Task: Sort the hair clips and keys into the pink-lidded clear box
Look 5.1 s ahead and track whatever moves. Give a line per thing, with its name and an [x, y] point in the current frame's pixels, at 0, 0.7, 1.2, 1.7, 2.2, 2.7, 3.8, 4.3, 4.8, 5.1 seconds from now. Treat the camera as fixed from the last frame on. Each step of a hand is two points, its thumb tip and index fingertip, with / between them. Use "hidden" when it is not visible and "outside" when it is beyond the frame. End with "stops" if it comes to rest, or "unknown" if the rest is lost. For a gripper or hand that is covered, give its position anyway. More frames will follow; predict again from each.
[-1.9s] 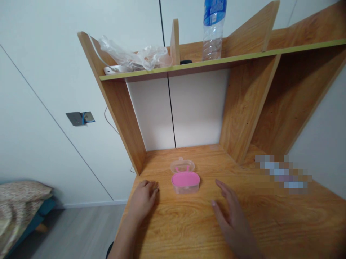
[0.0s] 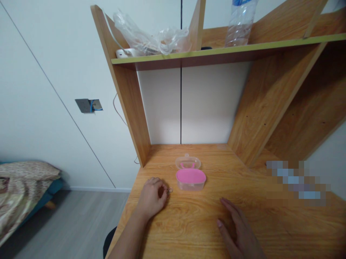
small silver ring clips: [170, 190] [170, 190] [170, 190] [170, 190] [170, 192] [170, 188] [203, 231] [204, 228] stops
left hand: [164, 190]/[166, 192] [163, 193]/[167, 191] [165, 192]/[167, 193] [165, 196]/[168, 194] [166, 195]/[169, 198] [169, 190]/[170, 191] [201, 232]/[203, 233] [205, 232]/[212, 230] [204, 231]/[209, 231] [203, 230]/[208, 232]
right hand: [223, 221]/[223, 203] [223, 222]/[222, 204] [223, 221]/[222, 205] [222, 221]/[221, 204] [222, 220]/[221, 204] [223, 221]/[221, 205] [209, 237]/[201, 231] [210, 234]/[204, 229] [211, 232]/[203, 223] [209, 230]/[204, 228]

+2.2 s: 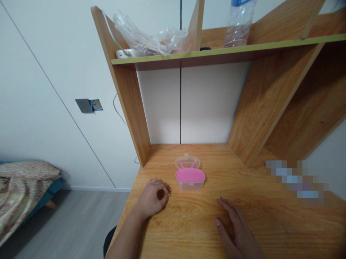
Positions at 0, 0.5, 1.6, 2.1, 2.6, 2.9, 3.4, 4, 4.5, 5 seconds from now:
small silver ring clips: [169, 191] [170, 188] [203, 230] [203, 226] [206, 225] [204, 226] [203, 222] [200, 221] [205, 225] [205, 225]
left hand: [165, 195]/[168, 197] [169, 189]/[170, 190] [200, 230]/[202, 231] [204, 230]/[210, 228] [203, 229]/[208, 230] [202, 229]/[207, 230] [199, 224]/[202, 231] [198, 223]/[199, 228] [201, 228]/[206, 228] [202, 228]/[206, 228]
right hand: [221, 219]/[220, 203] [222, 220]/[220, 204] [208, 236]/[200, 229] [209, 232]/[203, 227] [210, 231]/[203, 221] [208, 228]/[203, 227] [209, 227]/[207, 231] [212, 230]/[211, 230] [210, 230]/[205, 227] [210, 229]/[204, 225]

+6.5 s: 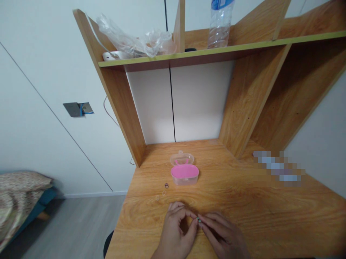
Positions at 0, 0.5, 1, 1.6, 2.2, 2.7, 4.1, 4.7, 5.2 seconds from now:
small silver ring clips: [200, 221] [200, 193] [190, 166] stops
small dark ring clips: [167, 186] [167, 186] [167, 186] [167, 186] [166, 187] hidden [201, 213] stops
left hand: [195, 219]/[197, 224] [191, 212]/[195, 209] [189, 213]/[196, 207] [169, 196]/[172, 190] [165, 189]/[168, 190] [162, 185]/[163, 191] [198, 214]/[202, 217] [197, 212]/[197, 207] [197, 213]/[195, 207]
right hand: [203, 224]/[197, 219] [202, 195]/[200, 194] [192, 168]/[191, 167] [215, 202]/[212, 202] [213, 210]/[209, 208] [213, 210]/[209, 208] [206, 217]/[203, 217] [205, 215]/[203, 211] [208, 216]/[208, 212]

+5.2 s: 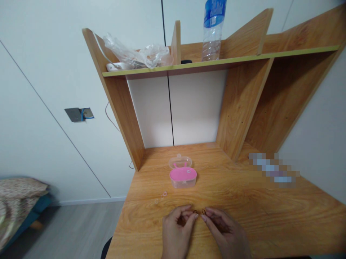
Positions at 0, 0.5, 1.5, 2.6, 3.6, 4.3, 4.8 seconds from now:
left hand: [195, 214]/[193, 208] [197, 216]/[197, 207] [198, 216]/[200, 209] [195, 217]/[199, 224] [195, 215]/[200, 218] [196, 219]/[200, 225] [196, 218]/[200, 226]
right hand: [205, 217]/[205, 213] [205, 217]/[202, 211] [203, 223]/[198, 216] [202, 223]/[200, 216] [202, 223]/[200, 219] stops

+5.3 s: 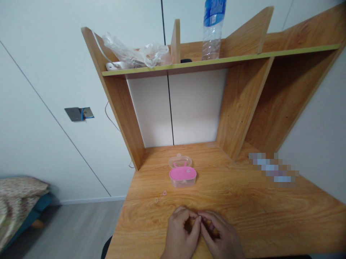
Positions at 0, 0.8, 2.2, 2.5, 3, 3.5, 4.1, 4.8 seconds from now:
left hand: [196, 218]/[199, 225] [195, 218]/[197, 216] [196, 218]/[197, 213] [196, 218]/[197, 212] [196, 216]/[200, 219] [197, 220]/[201, 221] [197, 219]/[202, 217] [197, 222]/[200, 222]

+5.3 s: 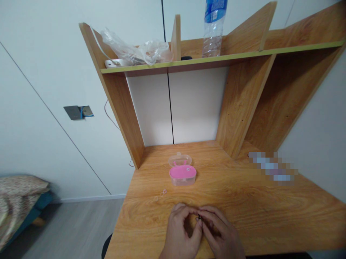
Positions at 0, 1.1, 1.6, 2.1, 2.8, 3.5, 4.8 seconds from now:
left hand: [197, 222]/[200, 219] [199, 222]/[202, 221] [201, 221]/[206, 223] [198, 215]/[203, 226] [199, 215]/[204, 230] [197, 216]/[203, 228] [196, 214]/[201, 219]

